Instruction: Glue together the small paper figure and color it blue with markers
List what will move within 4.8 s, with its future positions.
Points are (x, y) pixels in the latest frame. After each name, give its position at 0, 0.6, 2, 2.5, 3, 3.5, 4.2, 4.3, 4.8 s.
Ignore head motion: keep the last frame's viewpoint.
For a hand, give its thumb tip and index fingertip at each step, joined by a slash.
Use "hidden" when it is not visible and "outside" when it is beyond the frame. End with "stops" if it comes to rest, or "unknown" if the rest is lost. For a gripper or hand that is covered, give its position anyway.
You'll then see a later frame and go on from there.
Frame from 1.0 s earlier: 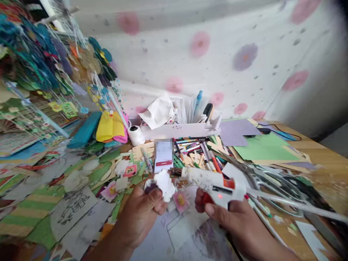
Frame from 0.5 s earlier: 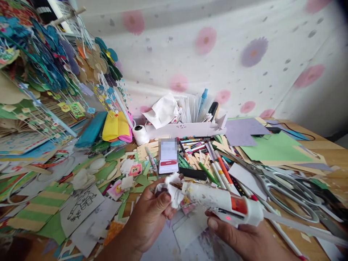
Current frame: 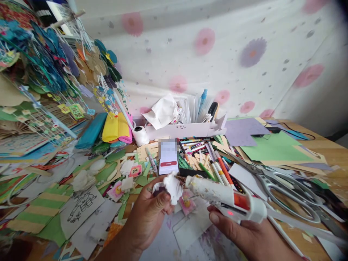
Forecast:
white hot glue gun: (228, 199) (228, 204) (229, 206) (232, 199) (229, 204) (229, 200) (223, 206) (230, 205) (227, 204)
small white scalloped paper figure: (172, 188) (172, 191) (172, 193) (173, 191) (173, 191) (172, 189) (166, 183) (167, 184) (168, 187)
left hand: (170, 191)/(168, 180) (173, 197)/(171, 177) (169, 199)/(168, 179) (169, 197)/(169, 180) (170, 198)/(167, 180) (171, 196)/(168, 179) (164, 189)/(162, 176) (163, 188)/(162, 179) (165, 191)/(167, 176)
right hand: (208, 211)/(195, 199) (210, 223)/(199, 204) (212, 219)/(198, 211) (215, 209)/(208, 198) (221, 216)/(203, 211) (219, 209)/(215, 221) (218, 211)/(219, 225) (222, 211)/(218, 222) (220, 209)/(218, 217)

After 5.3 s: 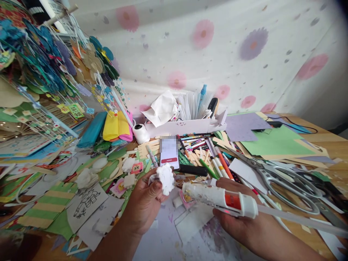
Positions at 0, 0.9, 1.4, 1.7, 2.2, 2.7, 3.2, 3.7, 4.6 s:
white hot glue gun: (222, 199) (223, 208) (224, 207) (228, 203) (228, 200) (229, 200) (225, 206) (229, 204) (228, 201)
small white scalloped paper figure: (165, 178) (167, 179) (169, 181) (170, 184) (172, 186) (170, 183) (168, 181) stops
left hand: (162, 181)/(157, 188) (166, 183)/(164, 172) (167, 187)/(167, 172) (168, 190)/(168, 173) (168, 190)/(170, 175) (164, 187)/(166, 181) (164, 186)/(165, 174) (165, 187)/(167, 177) (162, 185)/(165, 178)
right hand: (219, 204)/(223, 218) (215, 205)/(223, 227) (215, 206)/(219, 226) (217, 204)/(217, 218) (219, 202)/(222, 215) (218, 202)/(220, 213) (216, 206)/(223, 223) (218, 203)/(223, 219) (218, 207)/(226, 220)

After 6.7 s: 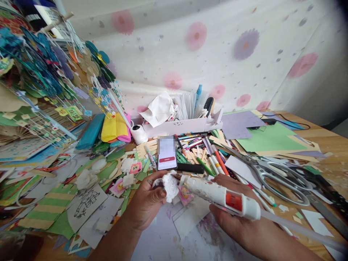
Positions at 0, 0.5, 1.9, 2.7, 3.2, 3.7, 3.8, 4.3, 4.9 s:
white hot glue gun: (223, 196) (217, 193) (214, 200) (291, 169) outside outside stops
small white scalloped paper figure: (170, 186) (166, 180) (161, 176) (161, 175) (166, 177) (163, 175) (163, 179) (165, 184) (172, 181)
small rounded white backing piece: hidden hidden hidden hidden hidden (163, 192) (166, 194) (176, 184) (188, 173)
left hand: (165, 191)/(165, 173) (160, 185)/(163, 175) (157, 178)/(158, 171) (156, 177)/(152, 182) (163, 181)/(156, 184) (158, 174)/(162, 169) (155, 174)/(163, 165) (152, 180)/(169, 168) (168, 181)/(170, 167)
right hand: (216, 196)/(222, 212) (213, 199)/(221, 210) (213, 207)/(220, 213) (265, 183)/(260, 175) outside (303, 234)/(301, 232) (251, 220)/(245, 219) (176, 196)/(169, 196) (191, 173)/(196, 172)

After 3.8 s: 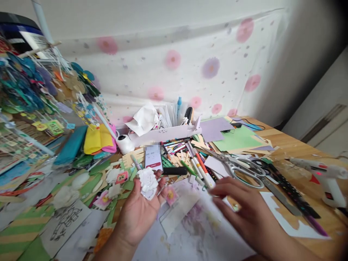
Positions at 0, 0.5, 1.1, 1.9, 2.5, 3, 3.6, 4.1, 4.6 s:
small white scalloped paper figure: (147, 181) (149, 185) (155, 182) (159, 186) (159, 184) (164, 180) (163, 184) (166, 186) (164, 183)
small rounded white backing piece: (150, 194) (159, 184) (169, 173) (162, 187) (160, 187) (164, 184) (163, 188) (167, 187) (164, 184)
left hand: (139, 177)/(148, 169) (136, 182)/(152, 171) (151, 181)/(154, 170) (163, 194)/(158, 177) (163, 195)/(156, 177) (161, 195)/(159, 176) (158, 184)/(160, 183) (166, 188)/(166, 190) (158, 182)/(159, 187)
right hand: (217, 202)/(212, 202) (160, 196)/(154, 196) (170, 172)/(176, 171) (170, 181)/(166, 182) (169, 182)/(171, 170) (169, 186)/(169, 169) (166, 187)/(169, 172) (170, 177)/(172, 169) (168, 181)/(171, 168)

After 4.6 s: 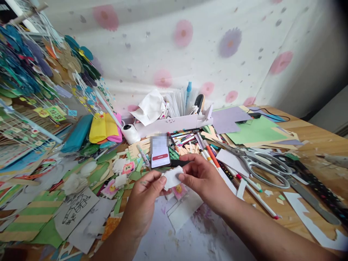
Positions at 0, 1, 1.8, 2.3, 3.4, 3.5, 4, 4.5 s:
small white scalloped paper figure: (172, 177) (172, 181) (174, 179) (173, 184) (161, 166) (162, 169) (160, 167) (157, 164)
small rounded white backing piece: (173, 178) (173, 184) (175, 182) (174, 187) (162, 169) (162, 171) (160, 169) (158, 166)
small pink and yellow paper figure: (179, 190) (179, 190) (179, 190) (179, 190) (179, 190) (179, 190) (179, 189) (199, 170)
left hand: (166, 176)/(167, 181) (169, 186)/(170, 178) (167, 185)/(167, 184) (168, 188)/(169, 188) (155, 178)/(153, 169) (155, 178)/(153, 170) (153, 175)/(152, 172) (150, 172)/(146, 169)
right hand: (178, 176)/(180, 162) (179, 182)/(176, 178) (184, 184)/(175, 186) (183, 184)/(179, 191) (220, 149)/(219, 148) (222, 157)/(218, 159) (179, 191)/(174, 183) (197, 164)/(203, 162)

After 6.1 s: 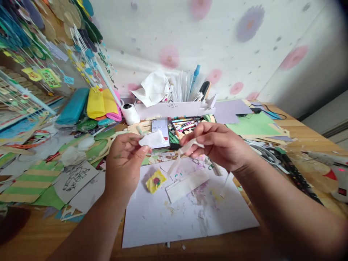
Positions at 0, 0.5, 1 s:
small white scalloped paper figure: (152, 139) (179, 155) (192, 197)
small rounded white backing piece: (152, 141) (179, 159) (189, 199)
narrow white paper strip: (186, 148) (250, 125) (215, 167)
left hand: (147, 145)/(138, 136) (174, 162)/(170, 148) (182, 187)/(186, 187)
right hand: (193, 144)/(197, 141) (256, 122)/(265, 124) (214, 166)/(220, 162)

